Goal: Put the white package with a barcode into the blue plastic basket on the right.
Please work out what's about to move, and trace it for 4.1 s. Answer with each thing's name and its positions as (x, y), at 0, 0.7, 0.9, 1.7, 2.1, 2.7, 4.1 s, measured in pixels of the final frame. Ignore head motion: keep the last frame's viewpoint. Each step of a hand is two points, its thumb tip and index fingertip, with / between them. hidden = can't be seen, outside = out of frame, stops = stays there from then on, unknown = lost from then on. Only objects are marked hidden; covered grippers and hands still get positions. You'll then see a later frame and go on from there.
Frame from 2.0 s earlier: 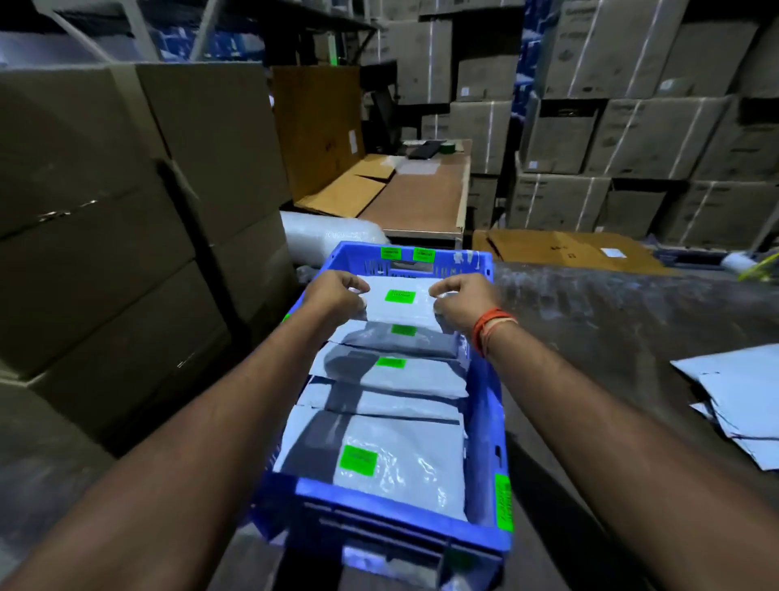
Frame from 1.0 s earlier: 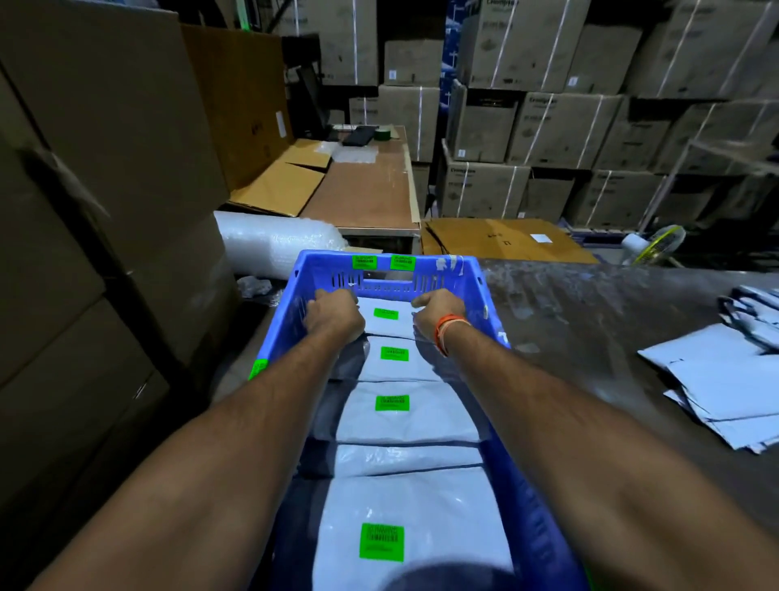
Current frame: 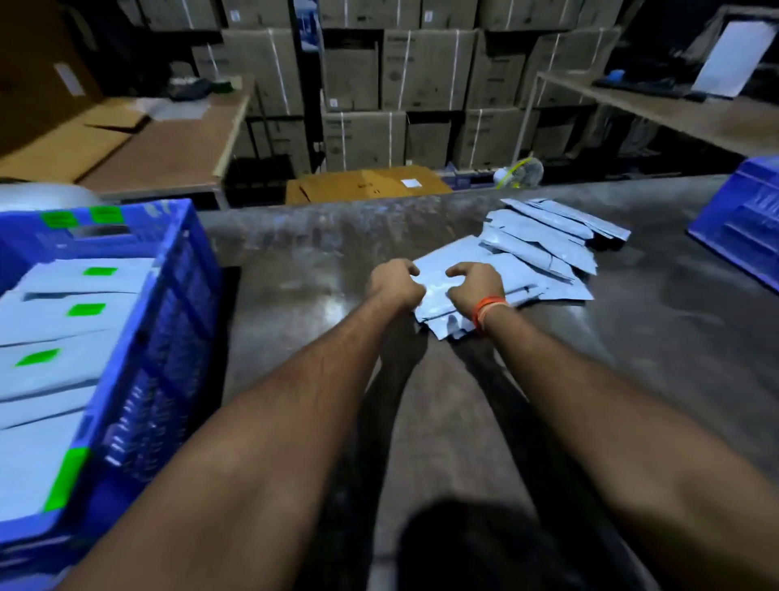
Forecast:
white package with green barcode label: (460, 273) (472, 269) (448, 265) (446, 423) (449, 425) (451, 423) (466, 431)
left hand: (418, 288)/(419, 273) (428, 297)/(433, 284) (428, 274)/(427, 275) (381, 417)/(366, 395) (450, 423)/(438, 390) (448, 421)/(440, 386) (382, 442)/(398, 427)
right hand: (454, 293)/(446, 278) (474, 317)/(467, 276) (478, 304)/(469, 276) (490, 388)/(478, 366) (479, 415)/(471, 378) (464, 422)/(460, 385) (529, 429)/(513, 392)

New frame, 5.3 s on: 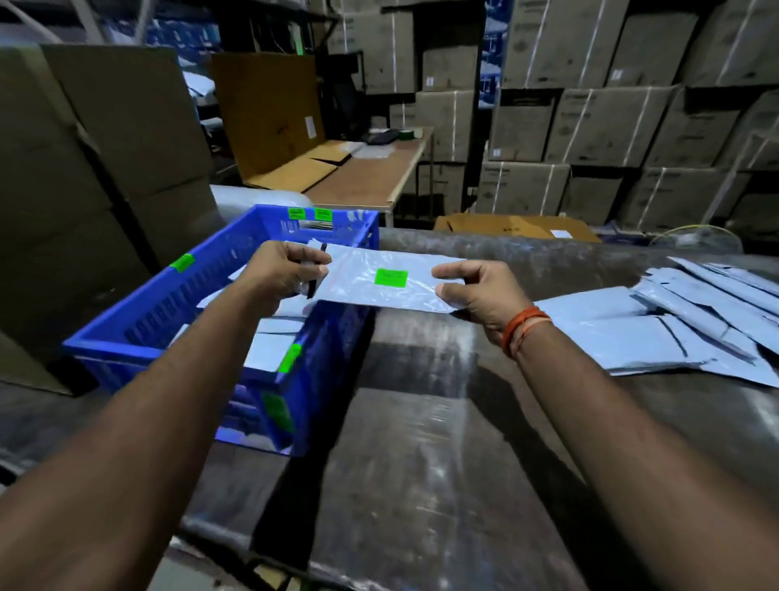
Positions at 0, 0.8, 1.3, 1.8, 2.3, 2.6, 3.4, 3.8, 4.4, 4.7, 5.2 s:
white package with green barcode label: (388, 280) (216, 323) (211, 341) (220, 341) (220, 341) (220, 341) hidden hidden hidden hidden hidden
left hand: (324, 274)/(326, 266) (180, 329)/(192, 325) (162, 343)/(189, 345) (206, 300)/(211, 286) (379, 299)/(377, 274) (503, 383)/(493, 345) (595, 374)/(590, 352) (635, 371)/(618, 350) (634, 381)/(630, 345) (626, 378)/(616, 360) (618, 374)/(606, 354)
right hand: (438, 291)/(434, 276) (281, 313)/(276, 314) (276, 341)/(288, 329) (281, 300)/(281, 302) (431, 319)/(443, 289) (546, 413)/(556, 375) (649, 409)/(655, 350) (689, 415)/(694, 360) (773, 453)/(774, 400) (742, 444)/(740, 395) (722, 375)/(710, 351)

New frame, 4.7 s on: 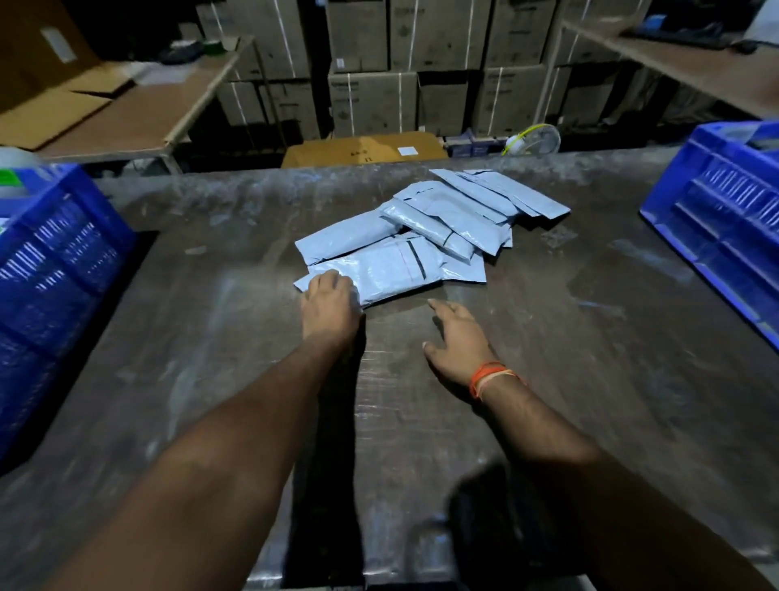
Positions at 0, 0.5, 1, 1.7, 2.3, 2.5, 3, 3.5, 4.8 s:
white package with green barcode label: (376, 271) (376, 276) (379, 316) (387, 375) (384, 380) (375, 402) (367, 395) (388, 414) (391, 415)
left hand: (355, 305)/(349, 289) (347, 303)/(341, 284) (318, 312)/(322, 318) (349, 374)/(334, 348) (350, 391)/(330, 359) (336, 410)/(314, 386) (376, 421)/(348, 357) (368, 408)/(354, 364) (312, 414)/(322, 405)
right hand: (425, 345)/(432, 300) (421, 286)/(418, 265) (430, 331)/(415, 314) (415, 362)/(421, 330) (404, 387)/(420, 357) (406, 415)/(427, 410) (399, 439)/(388, 438) (431, 408)/(425, 382) (462, 401)/(456, 369)

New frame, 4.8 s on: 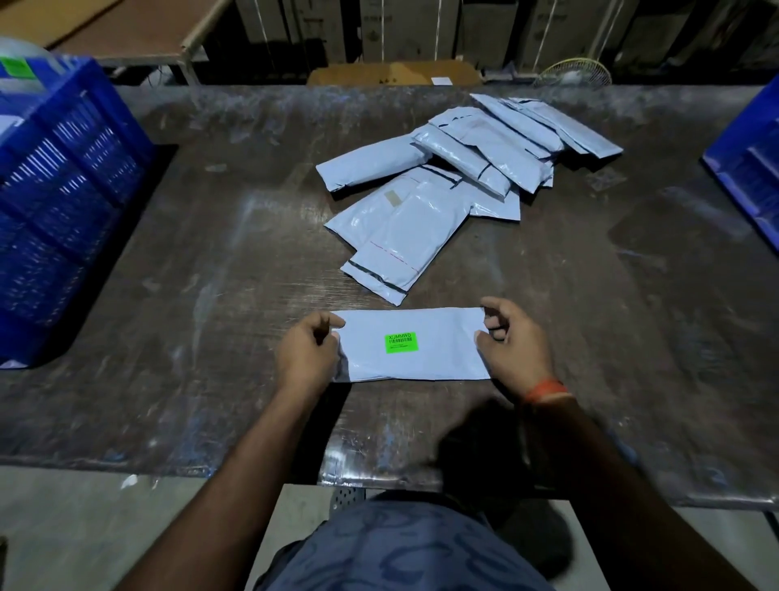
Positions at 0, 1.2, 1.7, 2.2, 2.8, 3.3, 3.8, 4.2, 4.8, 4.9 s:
white package with green barcode label: (409, 345) (337, 329) (70, 288) outside outside outside stops
white package with green barcode label: (410, 239) (410, 239) (410, 239) (410, 239) (410, 239) (410, 239) (410, 239) (410, 239) (383, 246) (371, 253)
left hand: (331, 335)/(342, 327) (265, 341)/(265, 322) outside outside outside outside (111, 166)/(99, 104) (332, 268)/(326, 231) (332, 253)/(343, 230) (316, 246)/(331, 232)
right hand: (483, 336)/(480, 304) (399, 329)/(393, 306) (156, 280)/(147, 261) outside outside outside (221, 203)/(238, 162) (366, 282)/(391, 240) (377, 273)/(383, 250) (400, 270)/(402, 244)

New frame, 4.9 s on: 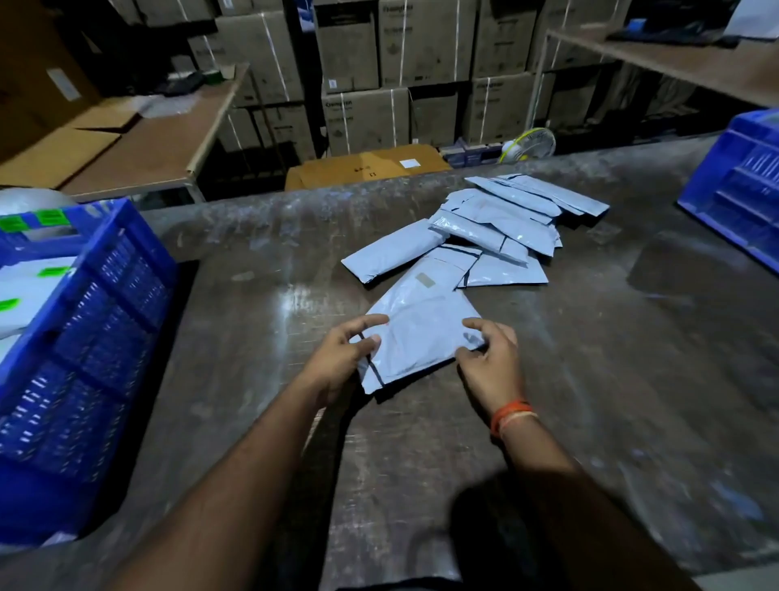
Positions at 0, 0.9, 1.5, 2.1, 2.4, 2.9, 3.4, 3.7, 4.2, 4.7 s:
white package with green barcode label: (420, 338) (436, 397) (433, 415) (436, 415) (436, 417) (435, 416) (435, 417) (435, 417) (429, 425) (341, 420)
left hand: (377, 343)/(388, 327) (363, 426)/(376, 414) (414, 415)/(407, 384) (416, 418)/(404, 385) (415, 419)/(404, 385) (392, 420)/(376, 387) (404, 435)/(394, 398) (384, 435)/(354, 411) (379, 448)/(382, 426) (266, 458)/(268, 430)
right hand: (464, 352)/(461, 327) (515, 416)/(487, 403) (453, 403)/(444, 366) (446, 420)/(442, 384) (447, 421)/(445, 383) (478, 412)/(481, 370) (468, 427)/(469, 384) (484, 414)/(503, 372) (486, 423)/(475, 395) (415, 407)/(402, 392)

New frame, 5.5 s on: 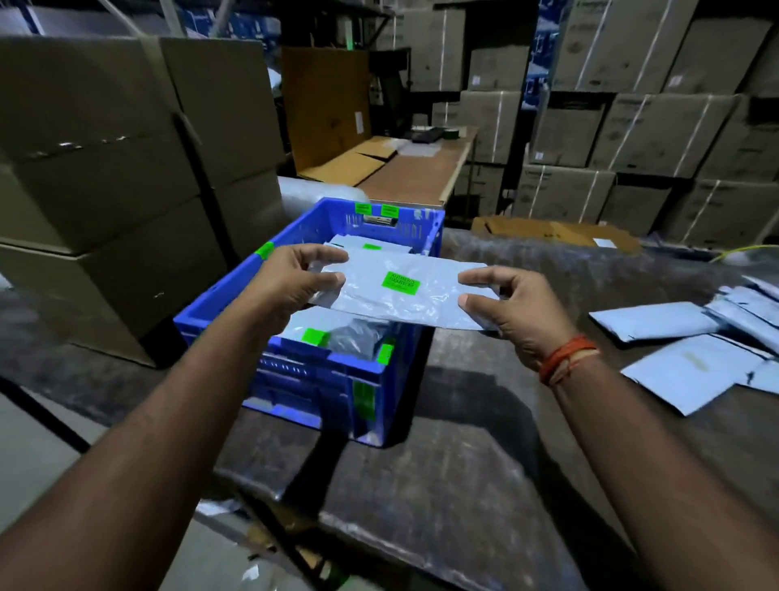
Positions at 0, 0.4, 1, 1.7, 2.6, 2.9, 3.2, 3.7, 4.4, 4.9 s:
white package with green barcode label: (403, 288) (345, 252) (356, 233) (370, 242) stops
white package with green label and tape patch: (691, 369) (691, 369) (691, 369) (691, 369) (691, 369) (691, 369) (695, 368) (674, 363) (684, 356) (641, 351)
left hand: (344, 278)/(347, 258) (294, 246)/(301, 233) (317, 224)/(327, 217) (342, 230)/(345, 218) (597, 271)/(585, 258) (652, 353)/(637, 338) (669, 393)/(647, 371) (640, 399)/(636, 373) (649, 369)/(653, 362) (617, 356)/(635, 342)
right hand: (463, 299)/(461, 282) (388, 258)/(387, 243) (394, 239)/(390, 231) (403, 224)/(404, 215) (632, 353)/(630, 339) (684, 403)/(681, 389) (694, 405)/(688, 394) (690, 380)/(682, 369) (728, 410)/(734, 363) (713, 360)/(726, 343)

